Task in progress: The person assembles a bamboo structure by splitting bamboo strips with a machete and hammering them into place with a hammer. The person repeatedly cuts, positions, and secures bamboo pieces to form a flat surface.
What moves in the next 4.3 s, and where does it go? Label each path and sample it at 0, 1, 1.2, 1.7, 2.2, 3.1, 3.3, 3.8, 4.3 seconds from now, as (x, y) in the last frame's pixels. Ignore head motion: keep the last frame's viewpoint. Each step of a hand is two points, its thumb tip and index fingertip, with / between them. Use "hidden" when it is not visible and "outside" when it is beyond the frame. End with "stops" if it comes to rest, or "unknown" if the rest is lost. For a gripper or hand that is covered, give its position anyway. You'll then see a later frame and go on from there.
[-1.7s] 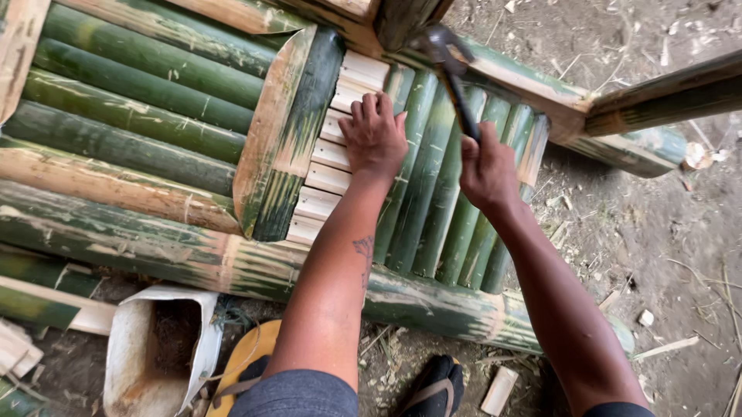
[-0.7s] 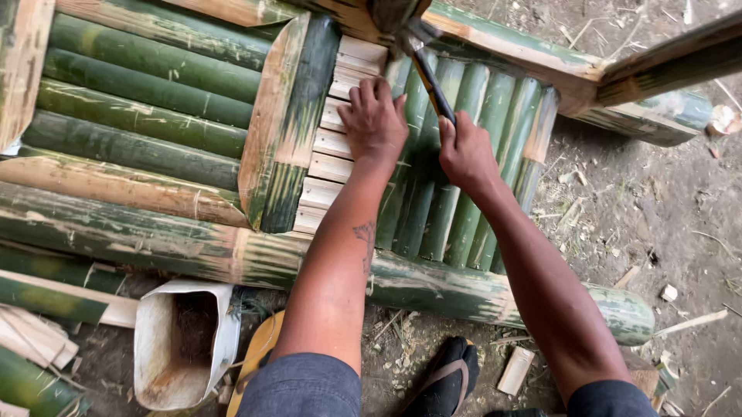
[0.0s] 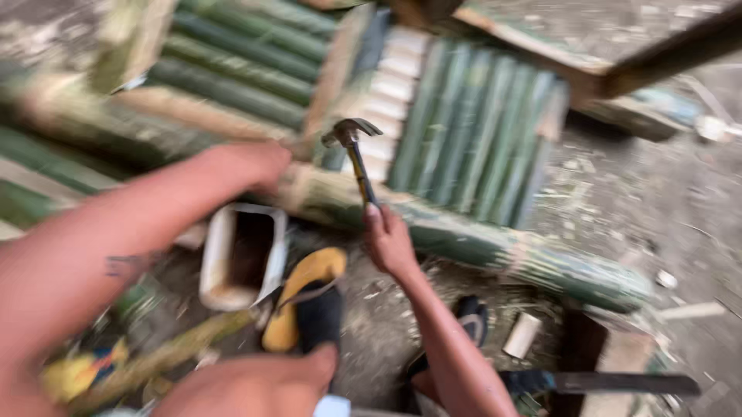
claw hammer with yellow and black handle: (363, 180) (421, 226) (455, 234) (465, 240) (468, 237) (453, 230) (472, 233) (503, 217) (478, 218)
left hand: (271, 186)/(276, 177) (354, 201)/(357, 197) (416, 185)/(410, 181) (422, 197)/(421, 200) (425, 199)/(422, 200) (415, 209)/(409, 206) (419, 195)/(407, 204) (435, 184)/(414, 158) (436, 174)/(412, 165)
right hand: (377, 204)/(373, 218) (426, 255)/(431, 266) (457, 258)/(467, 271) (466, 276)/(458, 292) (462, 273)/(460, 283) (459, 262)/(461, 282) (482, 274)/(472, 291) (502, 264)/(489, 281) (477, 253)/(473, 268)

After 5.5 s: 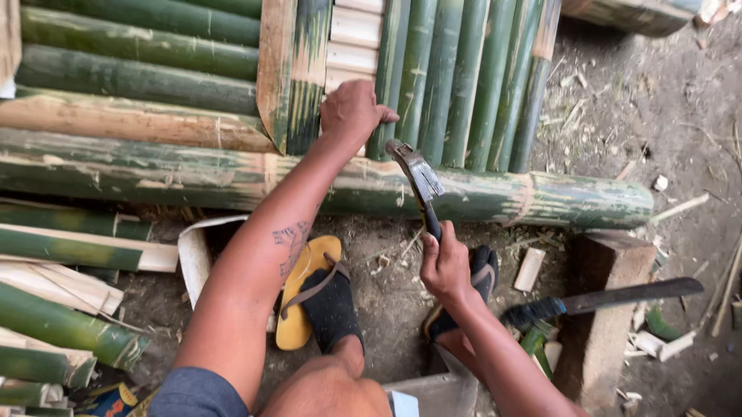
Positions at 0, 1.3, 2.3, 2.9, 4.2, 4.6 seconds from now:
claw hammer with yellow and black handle: (425, 203) (452, 189) stops
green bamboo strip: hidden (22, 149) (315, 134) (357, 147) (354, 118) (356, 112)
left hand: (394, 121)/(365, 118) (143, 187)/(82, 192) (87, 90)/(9, 27) (377, 113)/(388, 71) (347, 156)/(367, 135) (324, 178)/(367, 140)
right hand: (421, 232)/(428, 233) (166, 288)/(161, 277) (352, 202)/(370, 173) (349, 170)/(363, 145) (325, 228)/(356, 193) (328, 228)/(356, 197)

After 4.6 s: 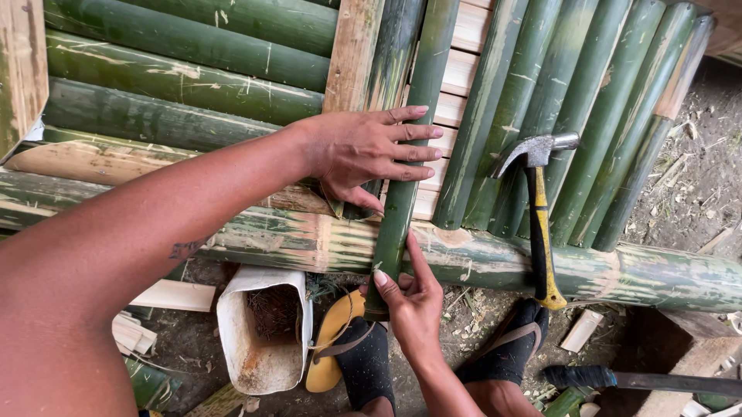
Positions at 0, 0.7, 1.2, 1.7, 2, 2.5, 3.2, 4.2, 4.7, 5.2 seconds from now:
machete with black wrapped handle: (649, 381) (649, 381) (649, 381) (646, 377) (607, 341) (649, 368) (636, 362) outside outside (625, 394)
green bamboo strip: (417, 133) (418, 133) (450, 197) (677, 383) (576, 369) (606, 381) (615, 384) outside outside (589, 385)
left hand: (376, 217)/(430, 172) (374, 216)/(423, 166) (486, 350)/(491, 289) (698, 414)/(628, 359) (626, 377)/(569, 366) (632, 396)/(578, 379) (639, 400)/(584, 378) outside/(596, 410) outside (568, 388)/(568, 376)
right hand: (379, 275)/(411, 233) (374, 274)/(410, 232) (515, 401)/(524, 341) outside (565, 383)/(582, 408) outside outside outside outside (592, 416)/outside

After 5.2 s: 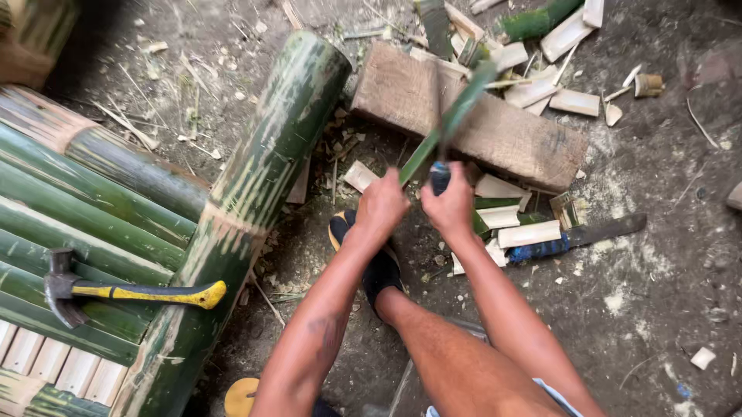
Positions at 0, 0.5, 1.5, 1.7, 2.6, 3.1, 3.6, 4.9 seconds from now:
machete with black wrapped handle: (438, 122) (423, 113) (358, 108) stops
green bamboo strip: (412, 164) (356, 193) (180, 157) (197, 141) (241, 133) (222, 129) (208, 105) (63, 333)
left hand: (401, 193)/(394, 185) (370, 183)/(365, 194) (177, 136)/(187, 126) (195, 127)/(205, 118) (243, 121)/(260, 130) (220, 118)/(238, 117) (205, 107)/(216, 103) (59, 350)/(36, 347)
right hand: (430, 182)/(444, 173) (409, 196)/(442, 182) (227, 141)/(242, 136) (244, 145)/(251, 140) (277, 95)/(258, 93) (262, 125)/(241, 126) (247, 136)/(237, 133) (108, 341)/(75, 320)

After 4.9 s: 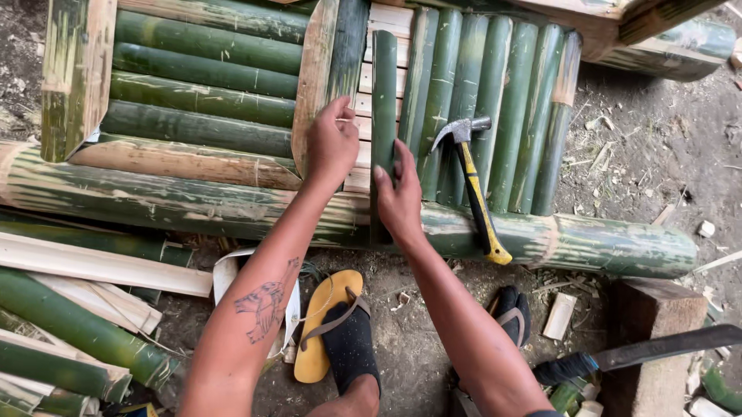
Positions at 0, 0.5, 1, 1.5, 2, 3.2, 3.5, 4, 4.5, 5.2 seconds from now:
machete with black wrapped handle: (643, 352) (643, 352) (643, 352) (643, 352) (643, 352) (643, 352) (643, 352) (590, 346) (675, 416) (648, 370)
green bamboo strip: (383, 133) (360, 93) (370, 76) (356, 74) (379, 77) (416, 105) (601, 229) (588, 331) (553, 340) (550, 335)
left hand: (352, 123)/(348, 100) (332, 118)/(336, 102) (354, 136)/(360, 120) (351, 133)/(329, 92) (327, 64)/(313, 23) (378, 156)/(413, 103) (623, 216)/(645, 201) (601, 337)/(585, 326) (559, 350)/(541, 339) (552, 345)/(538, 337)
right hand: (379, 172)/(397, 142) (352, 119)/(380, 92) (370, 114)/(377, 73) (358, 95)/(355, 90) (394, 108)/(398, 106) (419, 87)/(417, 117) (593, 223)/(579, 238) (516, 351)/(541, 372) (597, 412)/outside (582, 380)/(585, 384)

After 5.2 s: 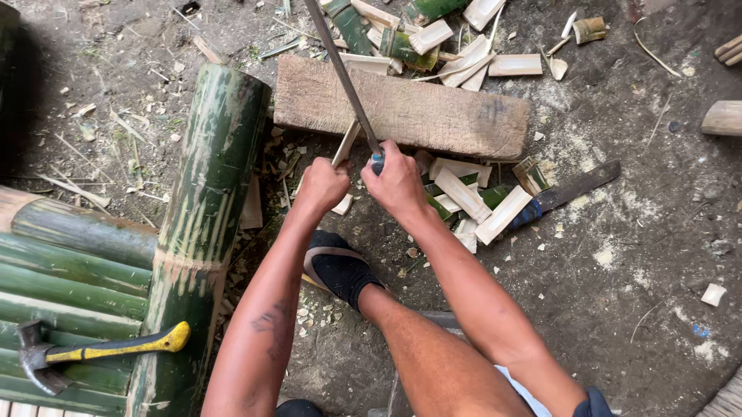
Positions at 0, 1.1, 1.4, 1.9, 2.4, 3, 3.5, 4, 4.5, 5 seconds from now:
claw hammer with yellow and black handle: (102, 349) (102, 349) (102, 349) (102, 349) (102, 349) (102, 349) (102, 349) (102, 349) (102, 349) outside
machete with black wrapped handle: (345, 81) (349, 84) (340, 85) (347, 85) (345, 120) (287, 144) stops
green bamboo strip: (334, 166) (333, 170) (325, 176) (329, 176) (272, 205) outside outside outside outside outside
left hand: (341, 171)/(340, 174) (352, 167)/(336, 173) (354, 161)/(338, 183) (356, 160)/(340, 180) (293, 211)/(274, 198) (2, 409)/outside outside outside outside outside
right hand: (368, 158)/(378, 148) (373, 169)/(384, 154) (360, 160)/(373, 145) (371, 169)/(380, 159) (359, 193)/(384, 175) (52, 372)/(55, 341) outside/(91, 397) (57, 407)/(29, 379) (48, 401)/outside outside

